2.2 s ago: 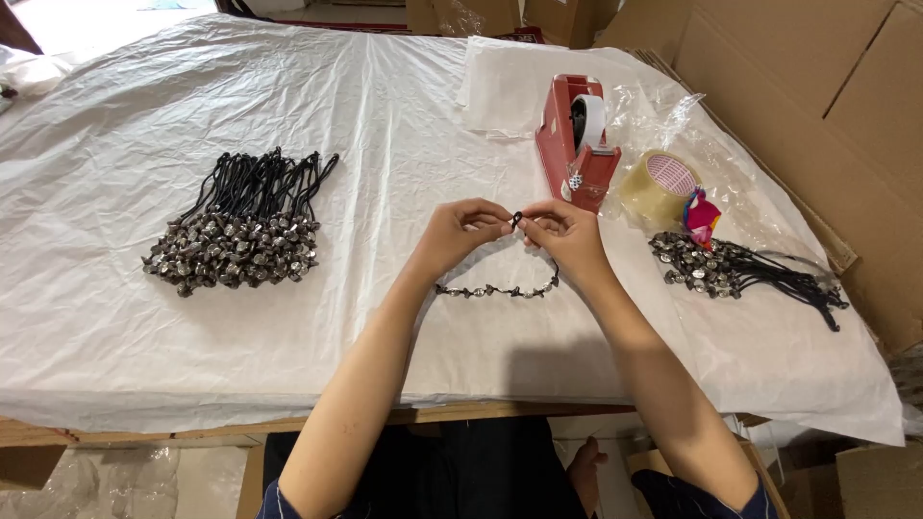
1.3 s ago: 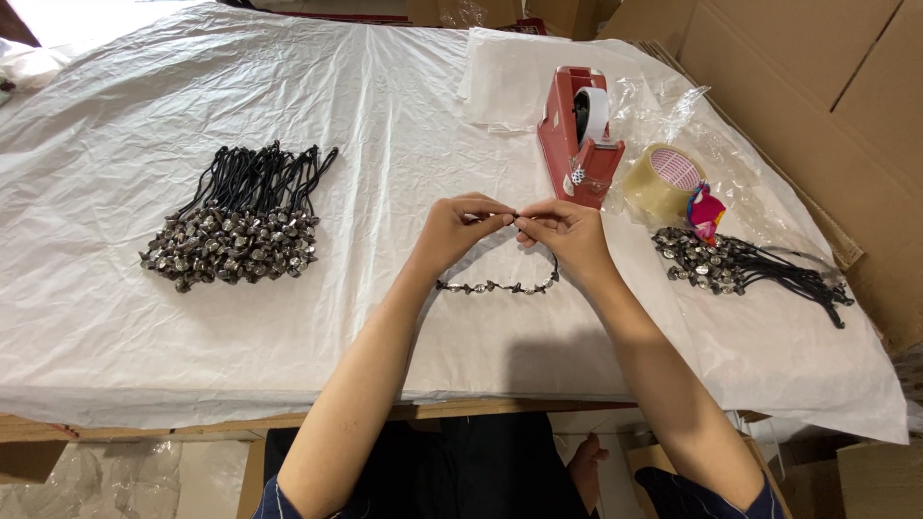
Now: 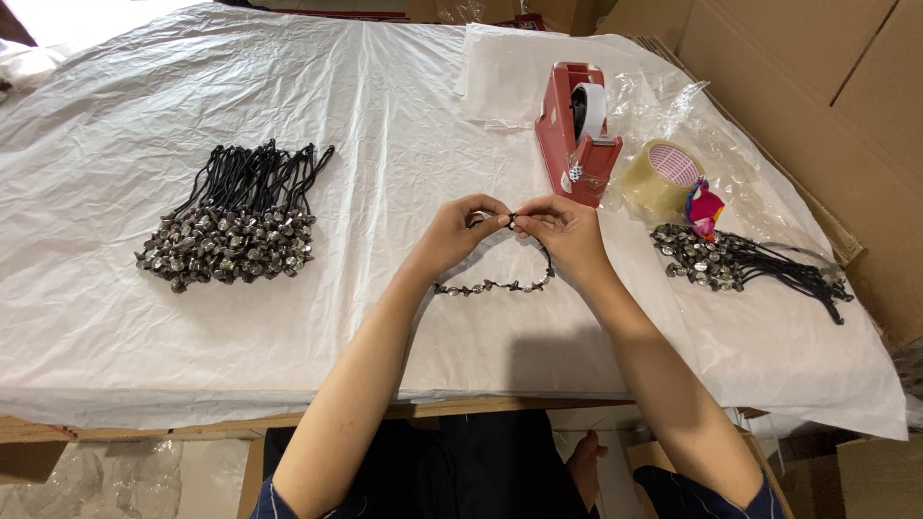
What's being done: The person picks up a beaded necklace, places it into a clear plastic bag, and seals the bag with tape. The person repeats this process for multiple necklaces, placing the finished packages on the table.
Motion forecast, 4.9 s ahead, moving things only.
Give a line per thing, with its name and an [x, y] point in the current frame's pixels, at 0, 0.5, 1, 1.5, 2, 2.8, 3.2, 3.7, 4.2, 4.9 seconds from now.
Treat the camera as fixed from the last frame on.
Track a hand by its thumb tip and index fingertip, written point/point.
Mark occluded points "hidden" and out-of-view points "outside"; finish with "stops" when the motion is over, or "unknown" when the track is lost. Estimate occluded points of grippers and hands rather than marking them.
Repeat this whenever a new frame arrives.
black cord necklace with silver beads: [495, 285] [496, 285] [495, 285] [494, 286] [496, 286] [499, 285] [534, 279] [556, 214] [556, 224] [524, 206]
left hand: [512, 219]/[511, 212] [510, 221]/[510, 208] [511, 224]/[513, 211] [509, 220]/[512, 206] [508, 220]/[514, 205] [513, 216]/[518, 206] [515, 256]/[509, 251] [516, 231]/[508, 196] [524, 261]/[530, 233] [487, 213]/[501, 235]
right hand: [513, 220]/[518, 209] [514, 222]/[517, 204] [514, 217]/[516, 203] [510, 221]/[512, 203] [502, 236]/[510, 206] [507, 220]/[509, 199] [608, 165]/[609, 166] [693, 156]/[695, 155] [690, 160]/[693, 160] [606, 166]/[612, 170]

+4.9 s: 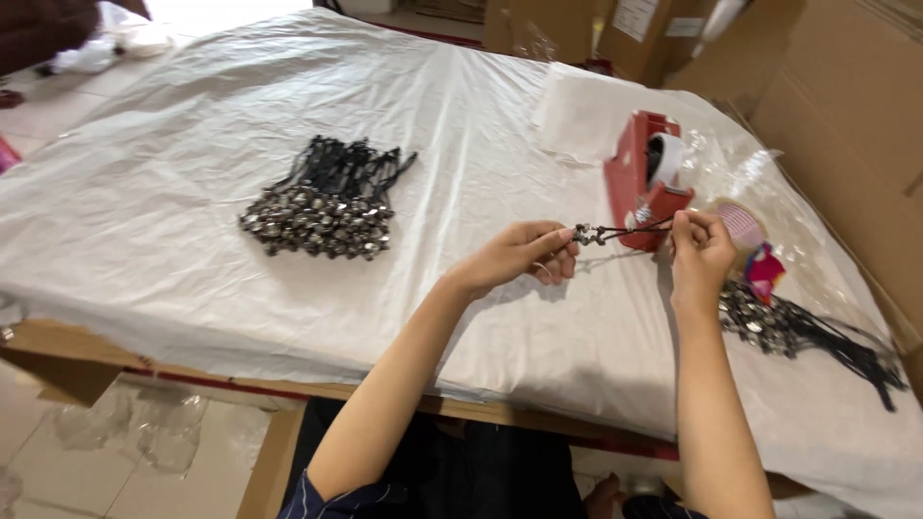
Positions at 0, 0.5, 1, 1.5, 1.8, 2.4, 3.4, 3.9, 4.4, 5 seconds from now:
black cord necklace with silver beads: [597, 234] [388, 99] [322, 184] [313, 198] hidden hidden hidden hidden hidden hidden
narrow clear plastic bag: hidden hidden hidden hidden hidden hidden hidden [695, 177] [546, 153] [519, 233]
left hand: [570, 232]/[578, 255] [401, 70]/[417, 91] [341, 195]/[341, 187] [328, 220]/[331, 215] [372, 206]/[365, 181] [432, 239]/[410, 199] [550, 241]/[545, 246] [548, 241]/[544, 246] [545, 206]/[532, 191] [507, 192]/[518, 182]
right hand: [678, 211]/[684, 216] [656, 210]/[647, 214] [640, 216]/[631, 224] [638, 218]/[631, 220] [634, 223]/[628, 225] [637, 224]/[633, 228] [690, 224]/[691, 224] [675, 221]/[677, 220] [534, 250]/[530, 246] [545, 254]/[543, 249]

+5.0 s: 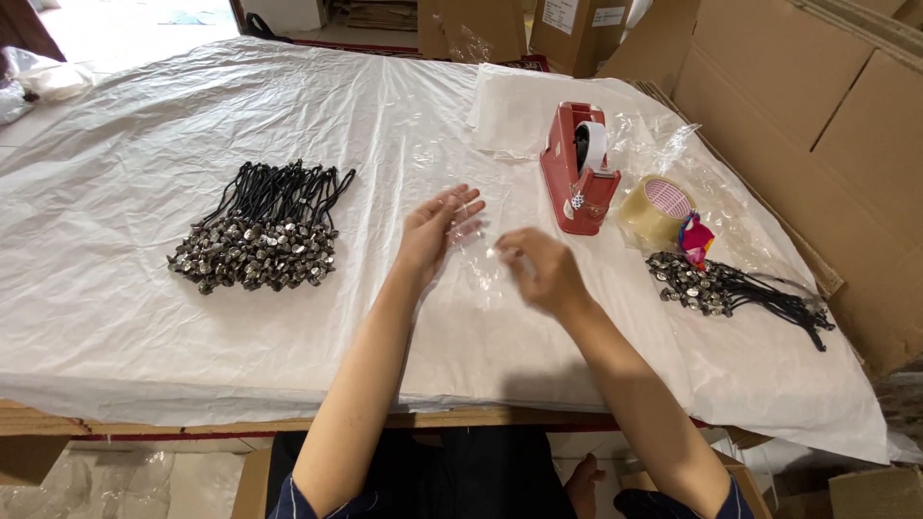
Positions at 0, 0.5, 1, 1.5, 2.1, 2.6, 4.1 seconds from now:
narrow clear plastic bag: [473, 238] [505, 252] [508, 262] [509, 269] [519, 289] [520, 312] [528, 353]
left hand: [455, 198]/[466, 186] [508, 247]/[503, 235] [506, 238]/[504, 241] [506, 226]/[501, 220] [494, 206]/[490, 203] [489, 214]/[484, 211] [509, 234]/[508, 228]
right hand: [500, 256]/[498, 251] [515, 234]/[520, 224] [516, 239]/[528, 236] [518, 234]/[517, 231] [515, 243]/[516, 243] [515, 240]/[517, 238] [521, 235]/[525, 235]

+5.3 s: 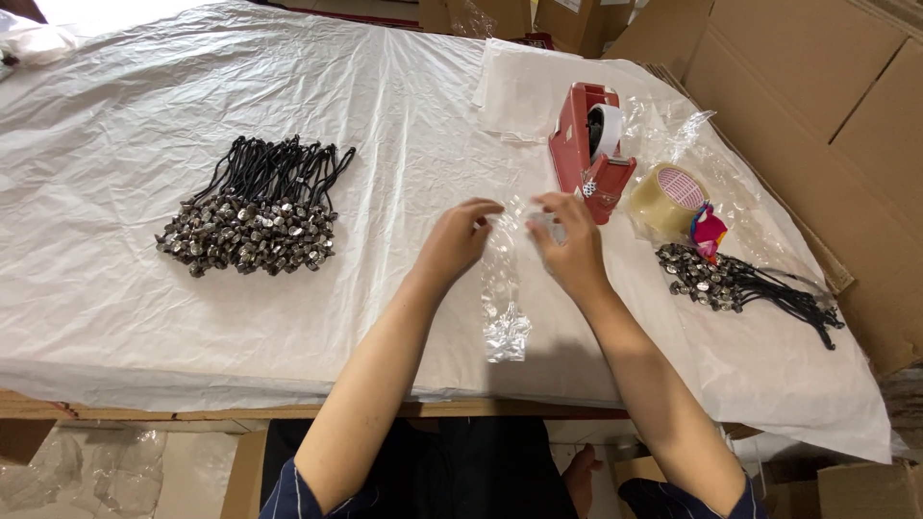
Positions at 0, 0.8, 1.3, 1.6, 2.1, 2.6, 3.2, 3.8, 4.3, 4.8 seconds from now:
narrow clear plastic bag: [503, 285] [487, 283] [461, 262] [463, 262] [433, 244] [433, 244] [433, 244] [433, 244] [433, 244] [426, 252]
black cord necklace with silver beads: hidden hidden hidden hidden hidden hidden [293, 228] [313, 149] [541, 189] [562, 293]
left hand: [488, 226]/[504, 211] [458, 218]/[458, 188] [430, 191]/[419, 164] [454, 201]/[435, 171] [479, 332]/[469, 293] [474, 332]/[461, 311] [462, 338]/[459, 315] [472, 345]/[466, 302] [473, 333]/[462, 291] [490, 359]/[482, 315]
right hand: [525, 224]/[531, 203] [487, 326]/[475, 246] [481, 337]/[460, 263] [480, 337]/[461, 266] [473, 293]/[458, 270] [386, 261]/[379, 254] [284, 264]/[286, 256] [319, 108]/[327, 105] [576, 81]/[581, 76] [500, 276]/[495, 265]

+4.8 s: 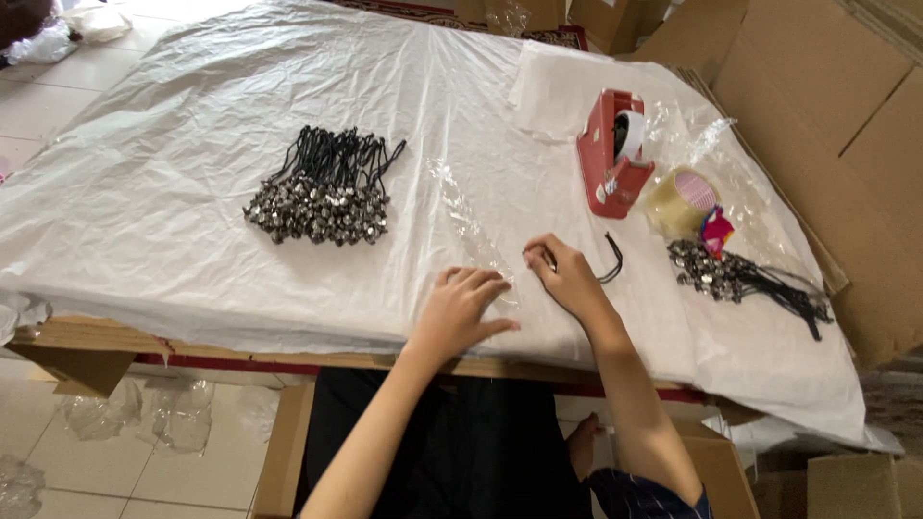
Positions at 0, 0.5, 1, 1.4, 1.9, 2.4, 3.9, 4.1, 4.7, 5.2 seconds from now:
narrow clear plastic bag: [470, 234] [475, 218] [530, 223] [517, 216] [516, 216] [506, 228] [482, 217] [482, 216] [482, 218] [472, 225]
black cord necklace with silver beads: [580, 275] [571, 275] [570, 284] [572, 285] [574, 287] [576, 290] [566, 298] stops
left hand: [516, 326]/[511, 289] [511, 246]/[510, 240] [508, 268]/[512, 261] [507, 261]/[511, 254] [512, 272]/[518, 264] [518, 272]/[518, 271] [515, 271]/[505, 266] [515, 271]/[505, 266] [509, 269]/[512, 263] [512, 271]/[515, 262]
right hand: [528, 258]/[524, 248] [504, 266]/[524, 240] [510, 271]/[517, 251] [519, 265]/[526, 263] [525, 267]/[533, 265] [527, 271]/[539, 251] [525, 287]/[520, 274] [525, 285]/[521, 273] [529, 282]/[522, 273] [530, 279]/[522, 269]

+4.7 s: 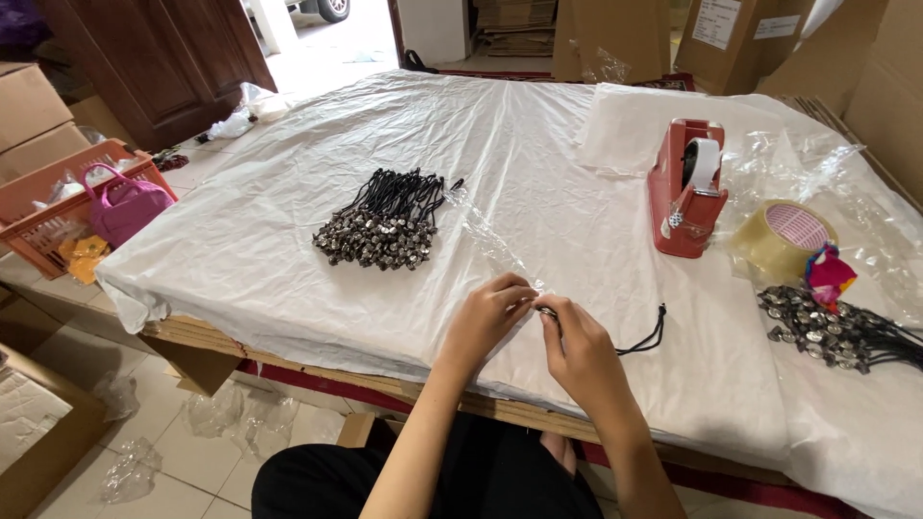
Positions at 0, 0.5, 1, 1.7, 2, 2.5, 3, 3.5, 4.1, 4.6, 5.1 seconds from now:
narrow clear plastic bag: [495, 245] [485, 252] [507, 245] [484, 251] [493, 245] [492, 243] [474, 243] [488, 240] [471, 250] stops
black cord necklace with silver beads: [586, 339] [587, 338] [594, 332] [584, 339] [581, 340] [577, 338] [578, 335] [574, 338] [575, 338] [569, 329] [565, 328]
right hand: [542, 316]/[533, 305] [547, 314]/[538, 302] [558, 301]/[553, 292] [543, 307]/[540, 307] [539, 310]/[536, 307] [542, 310]/[537, 304] [542, 311]/[545, 296] [543, 312]/[540, 304] [546, 311]/[540, 302] [541, 306]/[539, 298] [538, 307]/[534, 296]

